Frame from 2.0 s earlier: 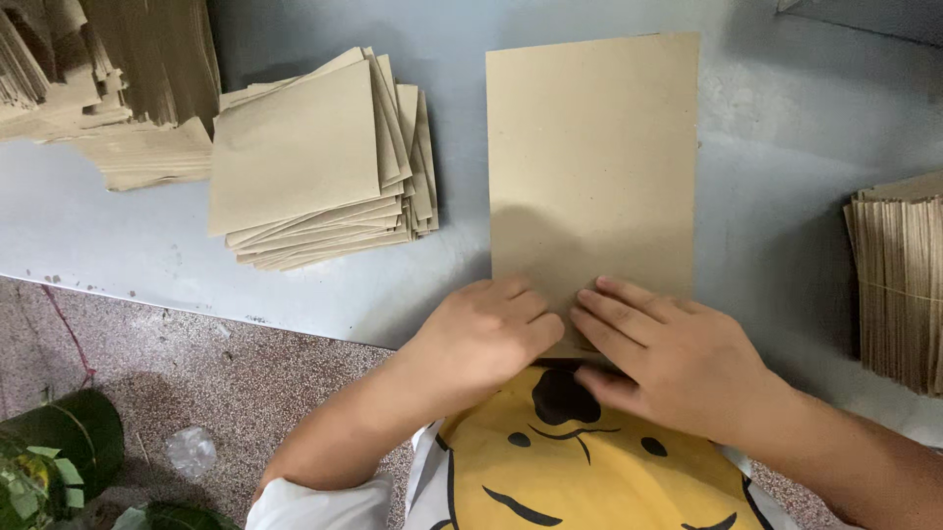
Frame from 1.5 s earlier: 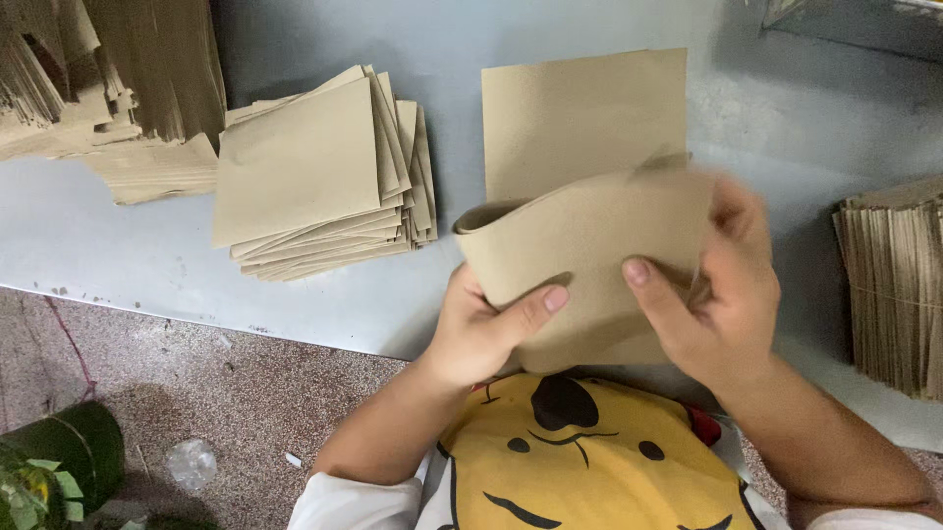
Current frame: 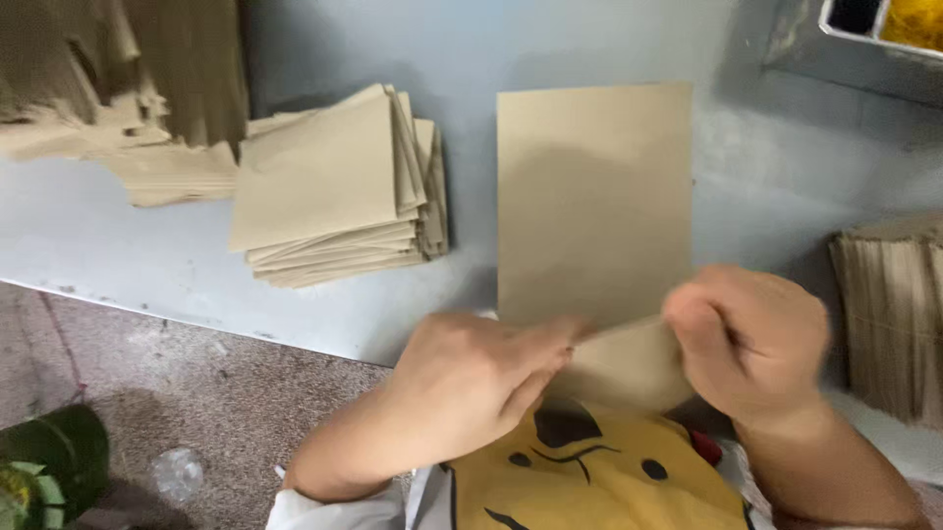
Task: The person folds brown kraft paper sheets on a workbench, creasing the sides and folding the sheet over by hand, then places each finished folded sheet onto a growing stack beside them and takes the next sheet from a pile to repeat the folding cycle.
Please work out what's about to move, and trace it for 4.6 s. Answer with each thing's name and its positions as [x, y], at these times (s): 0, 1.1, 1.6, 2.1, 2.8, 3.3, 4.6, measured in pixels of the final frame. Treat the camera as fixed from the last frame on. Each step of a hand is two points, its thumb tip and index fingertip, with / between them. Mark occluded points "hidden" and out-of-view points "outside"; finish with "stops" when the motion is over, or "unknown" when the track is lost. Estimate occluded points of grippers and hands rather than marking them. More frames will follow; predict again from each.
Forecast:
brown kraft paper sheet: [626, 365] [312, 183] stops
brown kraft paper sheet: [594, 221] [594, 221] [594, 221] [597, 225] [594, 228] [605, 302] [621, 298]
left hand: [540, 364]/[562, 300] [541, 397]/[548, 359] [534, 393]/[541, 357] [534, 376]/[546, 356] [532, 402]/[551, 348] [483, 316]/[440, 188] [581, 317]/[579, 268]
right hand: [669, 297]/[678, 281] [594, 393]/[583, 324] [602, 394]/[580, 324] [600, 383]/[581, 333] [606, 390]/[608, 347] [713, 328]/[710, 314] [631, 291]/[644, 247]

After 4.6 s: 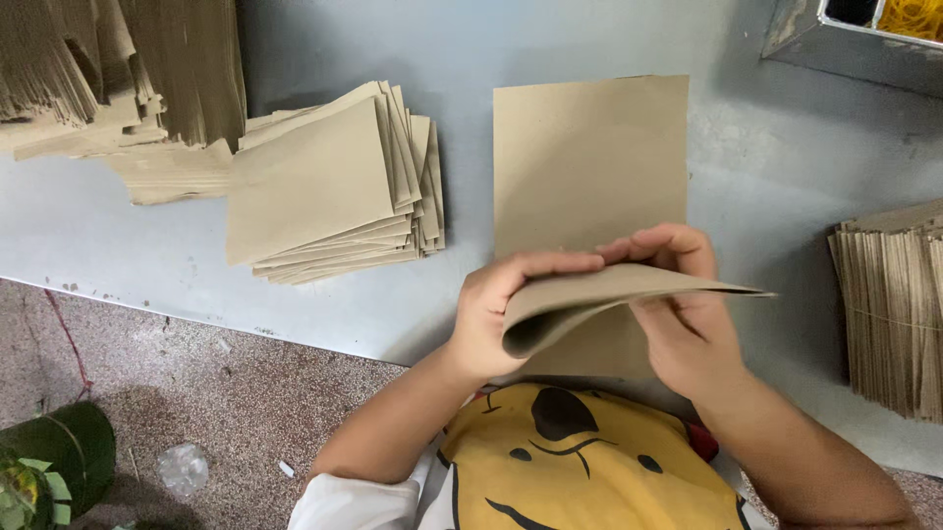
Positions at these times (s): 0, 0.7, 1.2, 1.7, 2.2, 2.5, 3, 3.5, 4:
brown kraft paper sheet: [619, 291] [623, 425] [610, 353] [325, 177] [318, 172] stops
brown kraft paper sheet: [591, 199] [591, 199] [591, 199] [591, 199] [591, 199] [591, 199] [593, 218] stops
left hand: [579, 311]/[577, 262] [626, 397]/[609, 394] [554, 385]/[579, 327] [388, 252]/[346, 202] [547, 400]/[545, 367] [538, 390]/[538, 356] [542, 349]/[549, 326] [514, 384]/[520, 367] [564, 365]/[534, 347]
right hand: [630, 286]/[643, 241] [607, 360]/[657, 347] [647, 335]/[668, 294] [592, 391]/[577, 331] [591, 386]/[570, 325] [593, 381]/[570, 324] [592, 374]/[567, 321] [596, 384]/[573, 322] [591, 390]/[574, 324]

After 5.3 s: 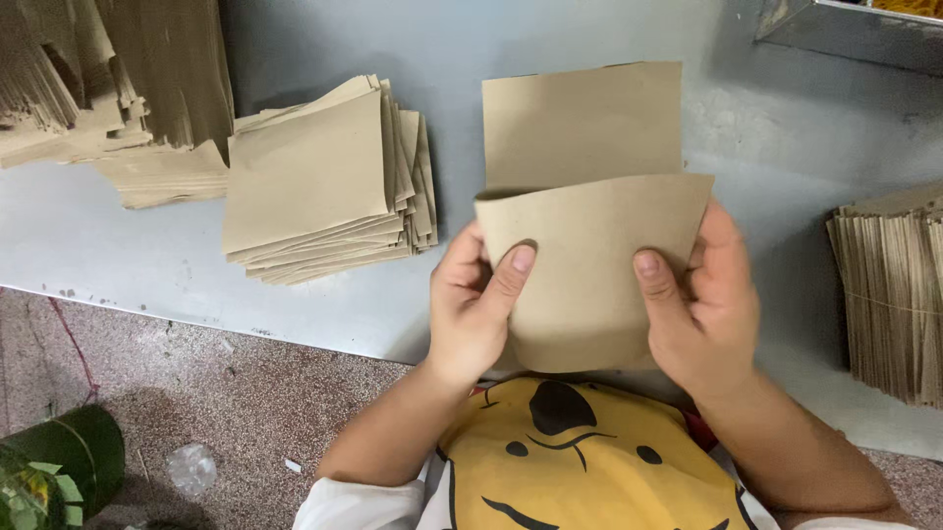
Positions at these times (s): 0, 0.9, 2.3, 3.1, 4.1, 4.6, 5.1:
brown kraft paper sheet: [589, 268] [669, 312] [314, 177] [314, 177] [314, 177] hidden hidden
brown kraft paper sheet: [584, 130] [584, 130] [588, 200] [582, 267] [605, 328] [333, 182] [321, 178]
left hand: [523, 258]/[527, 237] [513, 441]/[512, 441] [563, 325]/[554, 265] [518, 256]/[526, 232] [537, 367]/[526, 270] [362, 249]/[367, 219] [542, 391]/[532, 359]
right hand: [642, 265]/[666, 206] [804, 235]/[803, 250] [607, 335]/[599, 311] [633, 261]/[663, 172] [690, 243]/[707, 245] [578, 375]/[565, 313] [591, 370]/[573, 311]

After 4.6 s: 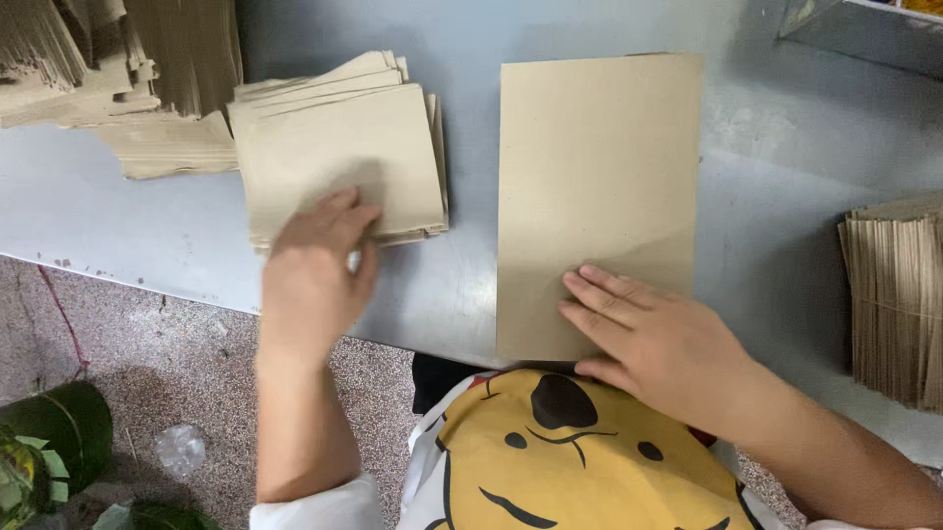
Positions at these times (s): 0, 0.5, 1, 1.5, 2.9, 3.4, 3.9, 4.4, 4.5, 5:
brown kraft paper sheet: [597, 208] [597, 208] [599, 204] [597, 198] [604, 380] [579, 279] [604, 323] [329, 161] [321, 155] [313, 156]
brown kraft paper sheet: hidden hidden hidden hidden [603, 199] [603, 199] [603, 199] [603, 199] [603, 199] [597, 258]
left hand: [368, 233]/[374, 203] [543, 383]/[535, 350] [543, 364]/[540, 341] [559, 309]/[517, 241] [620, 318]/[624, 302] [508, 387]/[461, 392] [573, 333]/[571, 262] [334, 244]/[352, 200] [332, 248]/[342, 197] [578, 320]/[581, 248]
right hand: [579, 370]/[569, 307] [592, 365]/[577, 305] [589, 364]/[573, 300] [635, 325]/[620, 285] [621, 280]/[651, 274] [734, 322]/[694, 231] [653, 297]/[688, 282] [582, 370]/[572, 305] [592, 368]/[579, 308] [724, 280]/[714, 264]

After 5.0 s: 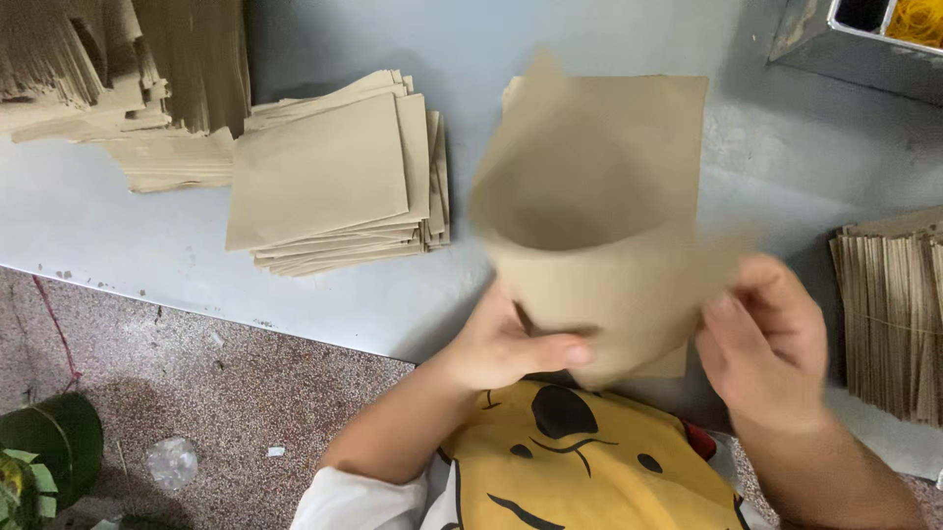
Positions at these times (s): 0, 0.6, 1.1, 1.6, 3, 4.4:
brown kraft paper sheet: [597, 272] [607, 254] [618, 273] [634, 342] [305, 166] [305, 166]
left hand: [577, 333]/[580, 261] [576, 283]/[543, 214] [557, 270]/[562, 241] [613, 343]/[630, 326] [420, 293]/[414, 276] [534, 379]/[544, 340]
right hand: [720, 293]/[709, 278] [681, 262]/[716, 194] [694, 250]/[682, 219] [631, 328]/[658, 290] [605, 367]/[604, 349] [594, 387]/[598, 343]

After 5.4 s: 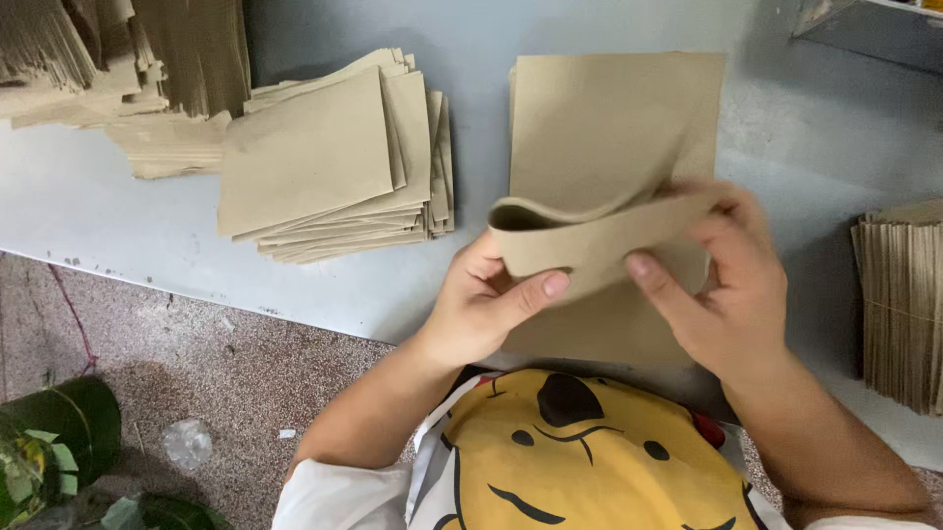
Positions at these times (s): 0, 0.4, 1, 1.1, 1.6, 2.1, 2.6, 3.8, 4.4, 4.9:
brown kraft paper sheet: [604, 236] [590, 232] [611, 271] [610, 276] [616, 382] [612, 313] [327, 160] [313, 154] stops
brown kraft paper sheet: [613, 130] [613, 130] [613, 130] [613, 130] [613, 130] [613, 130] [613, 130] [609, 200] [606, 190] [609, 147]
left hand: [563, 284]/[563, 231] [563, 253]/[560, 225] [553, 253]/[553, 235] [553, 258]/[561, 238] [616, 350]/[610, 334] [520, 336]/[541, 320] [346, 233]/[340, 187] [540, 350]/[562, 324] [518, 226]/[510, 209] [528, 165]/[525, 150]
right hand: [647, 267]/[665, 238] [663, 249]/[679, 194] [682, 247]/[667, 226] [683, 243]/[670, 214] [616, 315]/[641, 304] [730, 237]/[762, 238] [589, 374]/[579, 322] [618, 372]/[580, 305] [698, 234]/[694, 216] [687, 165]/[727, 112]

